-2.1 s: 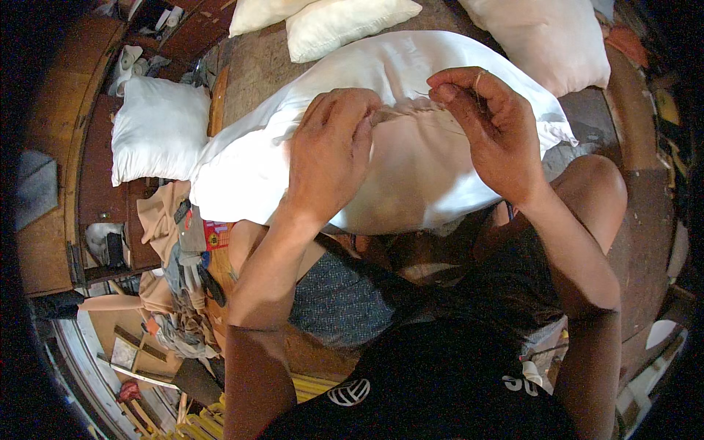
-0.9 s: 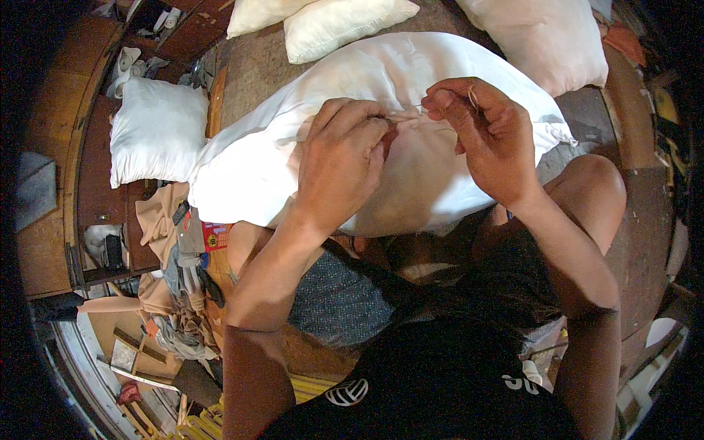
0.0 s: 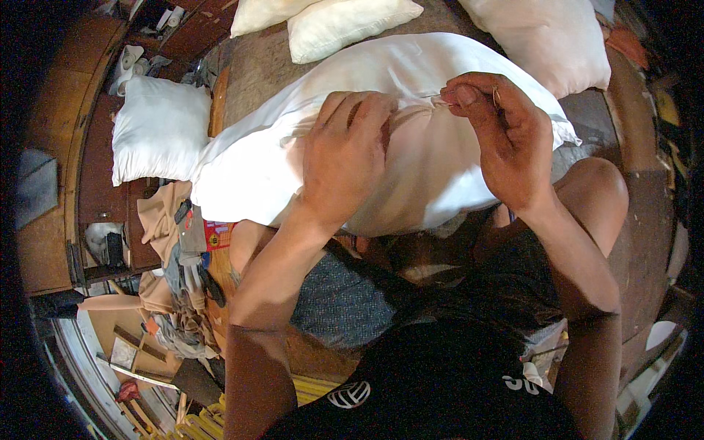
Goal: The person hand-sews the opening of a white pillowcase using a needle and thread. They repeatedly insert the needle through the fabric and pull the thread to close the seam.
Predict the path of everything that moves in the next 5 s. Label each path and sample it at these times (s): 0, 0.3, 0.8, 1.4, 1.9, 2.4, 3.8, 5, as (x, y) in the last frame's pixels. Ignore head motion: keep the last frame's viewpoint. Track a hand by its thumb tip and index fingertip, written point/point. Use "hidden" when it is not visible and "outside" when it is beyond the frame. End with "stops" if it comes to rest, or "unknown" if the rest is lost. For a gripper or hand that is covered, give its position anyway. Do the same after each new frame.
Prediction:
sewing needle with thread: (444, 103) (438, 100) (432, 102) (429, 104) (426, 108) (432, 106) (424, 109) (423, 114)
left hand: (376, 128)/(390, 109) (386, 131)/(396, 112) (384, 132)/(395, 116) (395, 131)/(395, 121) (395, 126)/(400, 118) (401, 128)/(406, 120) (388, 127)/(394, 119) (391, 135)/(396, 129)
right hand: (462, 92)/(453, 85) (458, 98)/(448, 91) (452, 101)/(445, 91) (449, 102)/(442, 94) (447, 107)/(438, 104) (444, 96)/(433, 108) (443, 106)/(434, 103) (444, 102)/(433, 111)

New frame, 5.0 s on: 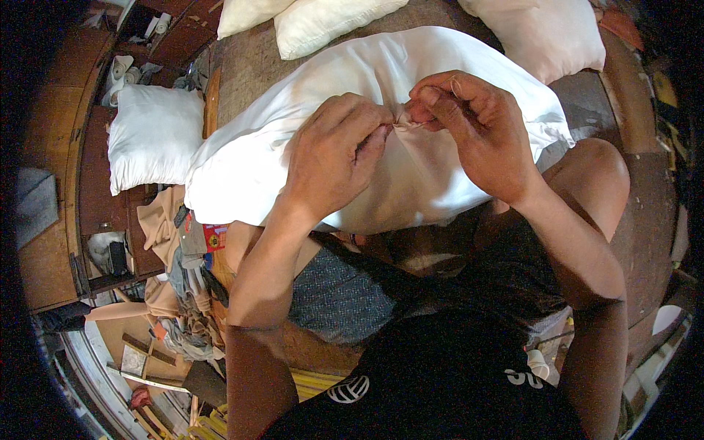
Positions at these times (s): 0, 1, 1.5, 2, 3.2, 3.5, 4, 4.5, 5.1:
sewing needle with thread: (407, 104) (403, 114) (412, 107) (399, 120) (262, 185) (316, 181) (332, 159) (363, 126) (383, 122)
left hand: (377, 128)/(382, 122) (381, 125)/(386, 118) (380, 126)/(382, 120) (388, 128)/(389, 119) (246, 216)/(227, 197) (300, 193)/(278, 173) (306, 167)/(295, 148) (341, 138)/(318, 126) (351, 125)/(346, 121)
right hand: (427, 91)/(418, 101) (424, 101)/(414, 110) (433, 79)/(417, 90) (419, 101)/(404, 115) (422, 88)/(404, 91) (430, 105)/(414, 103) (449, 115)/(445, 119) (441, 112)/(415, 121) (414, 154)/(406, 141)

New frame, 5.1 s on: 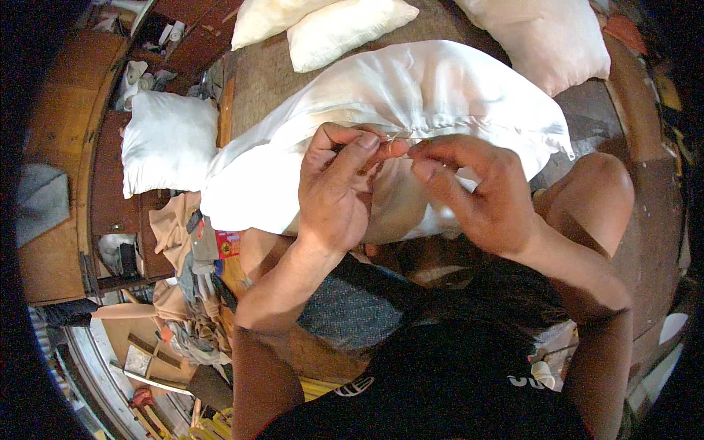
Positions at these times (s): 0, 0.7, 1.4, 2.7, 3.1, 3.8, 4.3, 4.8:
sewing needle with thread: (394, 137) (438, 116) (500, 173) (475, 233) (533, 116) (456, 187) (407, 218) (537, 143)
left hand: (363, 140)/(359, 136) (387, 146)/(370, 113) (402, 153)/(401, 113) (389, 147)/(385, 131) (374, 139)/(370, 135) (387, 143)/(380, 122) (390, 156)/(394, 129) (391, 154)/(396, 144)
right hand: (423, 168)/(415, 156) (459, 113)/(445, 117) (521, 128)/(499, 155) (488, 201)/(486, 186) (535, 118)/(529, 105) (470, 185)/(467, 173) (413, 228)/(411, 218) (551, 138)/(546, 128)

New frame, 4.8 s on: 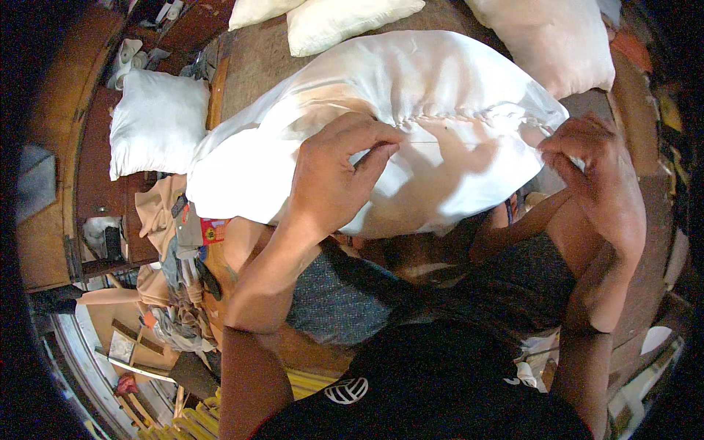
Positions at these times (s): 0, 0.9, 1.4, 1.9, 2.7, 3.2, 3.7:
sewing needle with thread: (539, 148) (421, 120) (416, 121) (413, 125) (421, 123) (411, 128) (426, 121)
left hand: (388, 148)/(394, 138) (383, 137)/(387, 111) (391, 135)/(389, 110) (394, 135)/(391, 111) stops
right hand: (553, 146)/(549, 135) (448, 128)/(441, 114) (445, 136)/(437, 120) (442, 148)/(428, 129) (451, 127)/(442, 119) (443, 143)/(429, 132) (454, 116)/(441, 114)

